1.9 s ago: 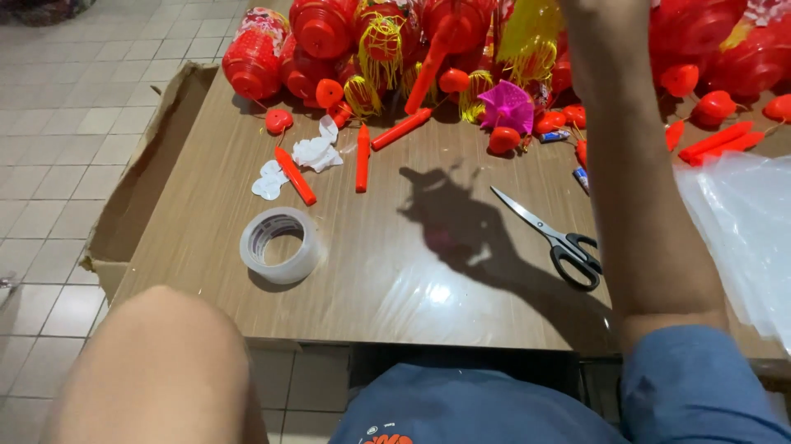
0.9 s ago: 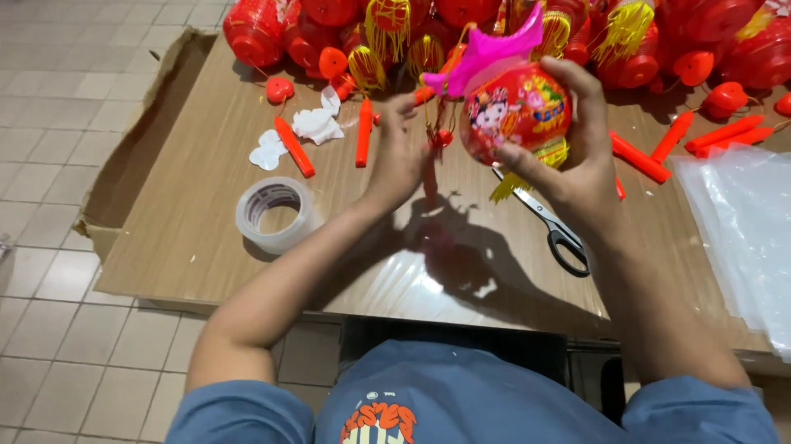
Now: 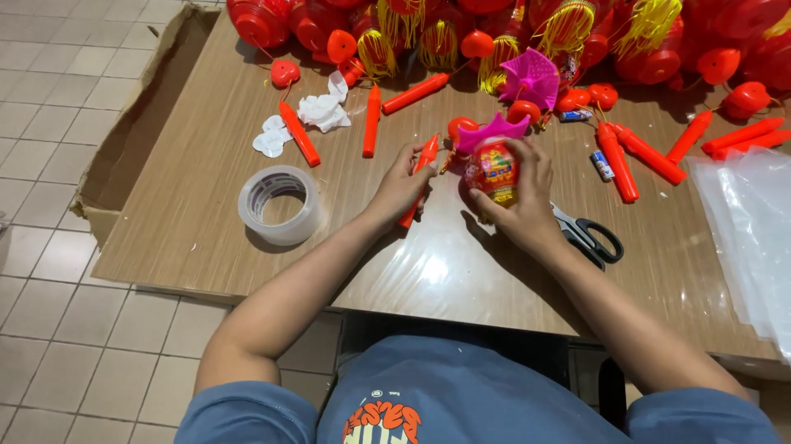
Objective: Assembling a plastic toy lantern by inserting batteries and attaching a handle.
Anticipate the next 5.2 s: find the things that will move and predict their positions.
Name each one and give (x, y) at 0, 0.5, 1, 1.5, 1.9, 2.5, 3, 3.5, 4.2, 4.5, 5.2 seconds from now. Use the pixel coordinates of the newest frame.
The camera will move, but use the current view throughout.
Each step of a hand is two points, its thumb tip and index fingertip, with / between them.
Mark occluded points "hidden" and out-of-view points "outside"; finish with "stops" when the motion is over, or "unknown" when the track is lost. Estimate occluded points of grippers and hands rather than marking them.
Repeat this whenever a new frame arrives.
red toy lantern with pink roof: (497, 166) (504, 144) stops
red handle tube: (415, 191) (433, 181) (472, 196) (463, 195) (469, 187) (464, 177) (469, 186) (467, 186) (495, 166) (491, 167) (502, 177)
red handle cap on a cord: (429, 149) (438, 129) (458, 149) (445, 153) (445, 154) (437, 156) (436, 159) (442, 155) (441, 193) (425, 193) (425, 193)
left hand: (431, 164)/(427, 149) (445, 150)/(444, 135) (456, 137)/(475, 141) (463, 147)/(457, 153) (468, 153)/(459, 153) (464, 150)/(453, 154) (460, 152)/(449, 161) (463, 152)/(450, 159) (452, 204)/(430, 196) (545, 306)/(511, 294) outside
right hand: (470, 196)/(507, 141) (424, 193)/(453, 158) (474, 171)/(445, 191) (462, 185)/(452, 192) (451, 195)/(470, 181) (463, 188)/(464, 168) (463, 199)/(468, 173) (453, 201)/(451, 191) (480, 170)/(480, 169) (475, 174)/(474, 172) (488, 167)/(490, 161)

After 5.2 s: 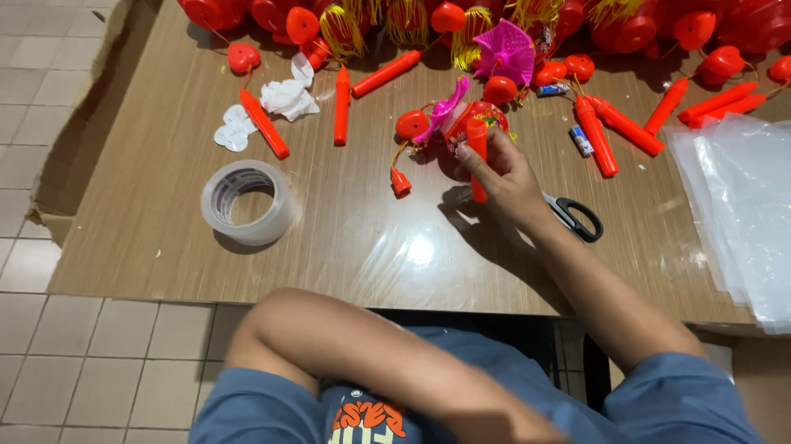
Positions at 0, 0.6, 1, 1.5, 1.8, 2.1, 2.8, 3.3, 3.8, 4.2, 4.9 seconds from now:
red handle tube: (477, 160) (469, 165) (451, 161) (453, 164) (457, 165) (465, 173) stops
blue and white AA battery: (581, 141) (581, 141) (582, 137) (582, 133) (577, 133) (568, 110) hidden hidden hidden hidden hidden
blue and white AA battery: (552, 89) (552, 89) (552, 89) (552, 89) (552, 89) (552, 89) (550, 90) (548, 91) (541, 86) (501, 131) (497, 131)
left hand: outside (480, 194)/(483, 165) (462, 178)/(464, 159) (461, 179)/(463, 154) (465, 182)/(468, 154) (473, 190)/(478, 171) (474, 190)/(475, 175) (473, 187)/(474, 176) (473, 188)/(474, 175) (471, 187)/(472, 166) (469, 187)/(470, 167)
right hand: (462, 150)/(463, 144) (486, 156)/(477, 132) (569, 123)/(583, 111) (573, 142)/(591, 133) (573, 142)/(579, 130) (562, 117)/(552, 102) (542, 71)/(520, 62) (560, 102)/(537, 93) (538, 93)/(537, 83) (499, 144)/(491, 138) (500, 144)/(481, 135)

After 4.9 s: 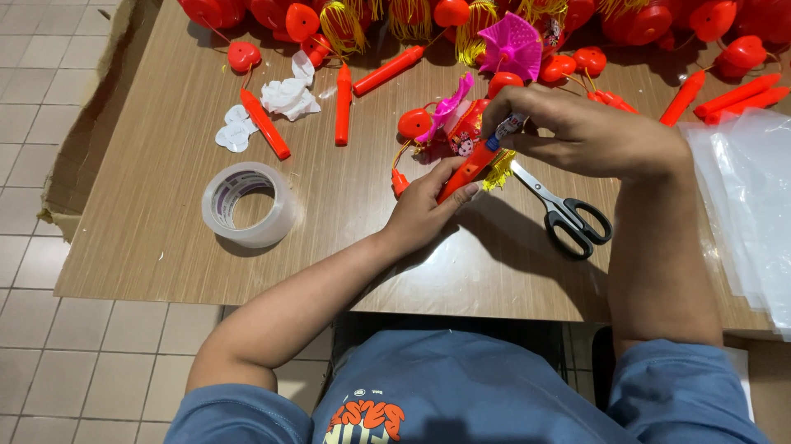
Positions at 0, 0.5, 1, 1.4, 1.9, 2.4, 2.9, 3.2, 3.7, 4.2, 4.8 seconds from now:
red handle tube: (467, 171) (453, 160) (498, 149) (495, 160) (468, 169) (459, 169) (465, 171) (458, 171) (457, 164) (460, 159) (457, 155)
red handle cap on a cord: (399, 183) (399, 183) (403, 189) (401, 197) (419, 158) (423, 161) (428, 166) (421, 170) (418, 156) (420, 151) (418, 147)
blue and white AA battery: (504, 131) (473, 128) (524, 96) (495, 110) (443, 153) hidden hidden hidden hidden hidden hidden
left hand: (475, 189)/(476, 168) (467, 171)/(466, 147) (401, 186)/(422, 170) (396, 207)/(408, 195) (434, 173)/(425, 150) (436, 167)/(432, 156) (430, 149)/(422, 175) (424, 150)/(418, 182) (429, 152)/(430, 150) (432, 159)/(433, 138) (430, 155)/(430, 134)
right hand: (507, 145)/(487, 135) (468, 165)/(445, 133) (514, 122)/(494, 118) (502, 136)/(475, 127) (464, 181)/(445, 152) (456, 190)/(441, 156) (458, 189)/(451, 163) (457, 185)/(451, 168) (452, 179)/(446, 157) (469, 169)/(459, 153) (472, 159)/(460, 157)

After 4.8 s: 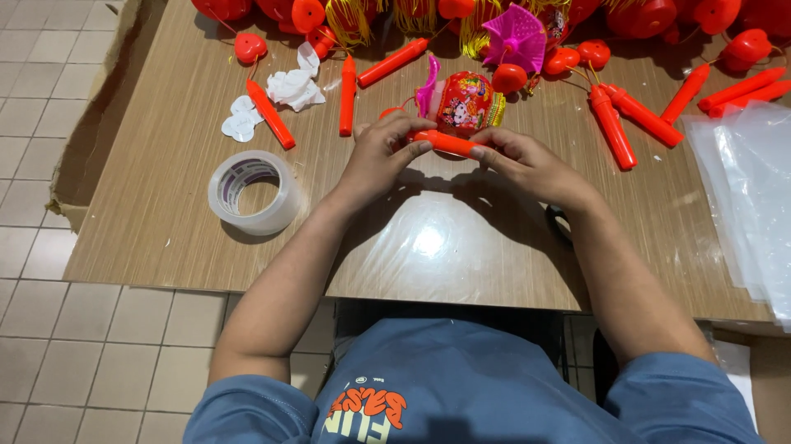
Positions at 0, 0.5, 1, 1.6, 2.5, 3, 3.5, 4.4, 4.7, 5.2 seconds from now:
red toy lantern with pink roof: (463, 101) (463, 101) (463, 101) (463, 101) (463, 101) (470, 144) (470, 155) (414, 98) stops
red handle tube: (460, 146) (471, 146) (460, 149) (464, 158) (459, 151) (521, 132) (553, 119) (508, 127) stops
red handle cap on a cord: (421, 137) (424, 135) (426, 140) (425, 143) (418, 139) (504, 86) (567, 41) (501, 71) stops
left hand: (434, 145)/(433, 125) (433, 141)/(436, 122) (438, 145)/(440, 129) (438, 146)/(438, 135) (441, 141)/(439, 119) (419, 151)/(413, 114) (461, 200)/(450, 114) (379, 86)/(409, 87) (384, 91)/(414, 93) (388, 95)/(412, 97)
right hand: (475, 150)/(463, 148) (474, 151)/(464, 138) (474, 149)/(462, 148) (469, 148)/(457, 172) (456, 158)/(458, 175) (520, 123)/(500, 132) (579, 91)/(522, 116) (511, 99)/(487, 104) (514, 95)/(490, 104) (515, 94)/(492, 99)

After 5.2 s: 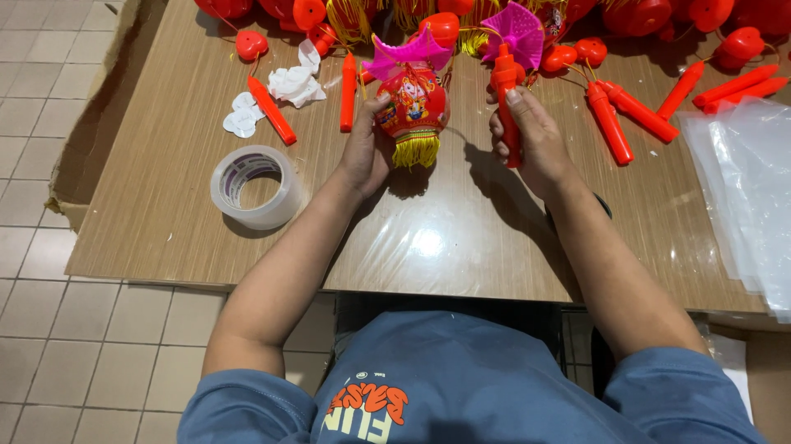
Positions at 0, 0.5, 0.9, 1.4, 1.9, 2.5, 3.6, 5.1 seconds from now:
red toy lantern with pink roof: (412, 99) (414, 101) (410, 102) (400, 105) (373, 92) stops
red handle tube: (509, 123) (511, 124) (518, 120) (492, 136) (477, 175) (482, 170) (465, 167) (471, 159)
red handle cap on a cord: (504, 65) (507, 69) (523, 60) (466, 98) (451, 167) (453, 162) (437, 155) (438, 149)
left hand: (388, 92)/(412, 95) (391, 96)/(410, 94) (423, 140)/(395, 72) (376, 138)/(393, 65) (462, 188)/(466, 162) (464, 177)/(464, 155) (458, 167)/(442, 152) (458, 168)/(450, 131)
right hand: (513, 91)/(491, 96) (511, 97)/(495, 102) (510, 109)/(511, 95) (479, 150)/(473, 127) (482, 188)/(475, 193) (477, 187)/(452, 172) (471, 184)/(454, 176) (471, 178)/(454, 165)

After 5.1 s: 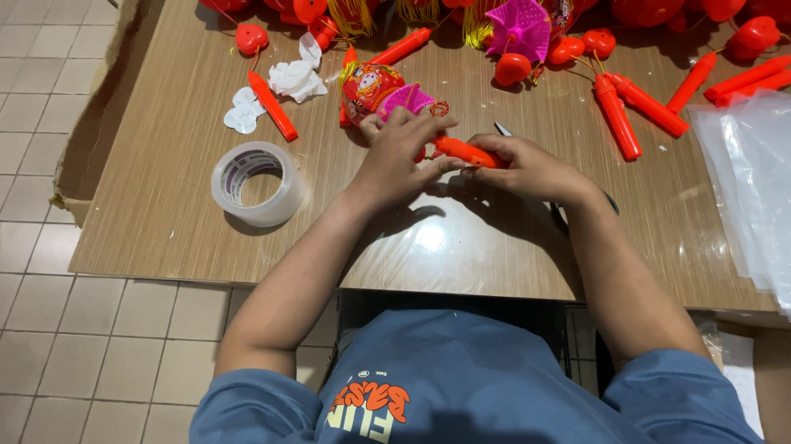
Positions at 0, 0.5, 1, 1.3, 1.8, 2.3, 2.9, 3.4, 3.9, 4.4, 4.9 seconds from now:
red handle tube: (476, 155) (490, 130) (509, 101) (469, 126) (499, 109) (497, 108) (550, 112) (561, 127) stops
red handle cap on a cord: (442, 146) (447, 148) (405, 217) stops
blue and white AA battery: hidden hidden hidden hidden (468, 118) (442, 139) (434, 132) (446, 152) (450, 171) (637, 65) (682, 101)
blue and white AA battery: hidden (469, 110) (485, 82) (439, 140) (438, 148) (443, 155) (438, 148) (446, 164) (449, 176) (621, 74) (667, 107)
left hand: (462, 164)/(455, 126) (454, 161)/(444, 144) (451, 135)/(459, 124) (402, 104)/(461, 118) (402, 102)/(464, 124) (408, 105)/(473, 132) (398, 100)/(463, 122) (430, 115)/(471, 141) (438, 121)/(460, 151) (445, 157)/(462, 151) (391, 218)/(409, 212)
right hand: (476, 174)/(459, 160) (483, 158)/(473, 130) (501, 114)/(505, 92) (478, 133)/(471, 114) (499, 120)/(494, 100) (498, 118)/(492, 97) (550, 130)/(558, 111) (449, 178)/(444, 141) (449, 185)/(442, 167) (621, 74)/(631, 62) (666, 103)/(674, 101)

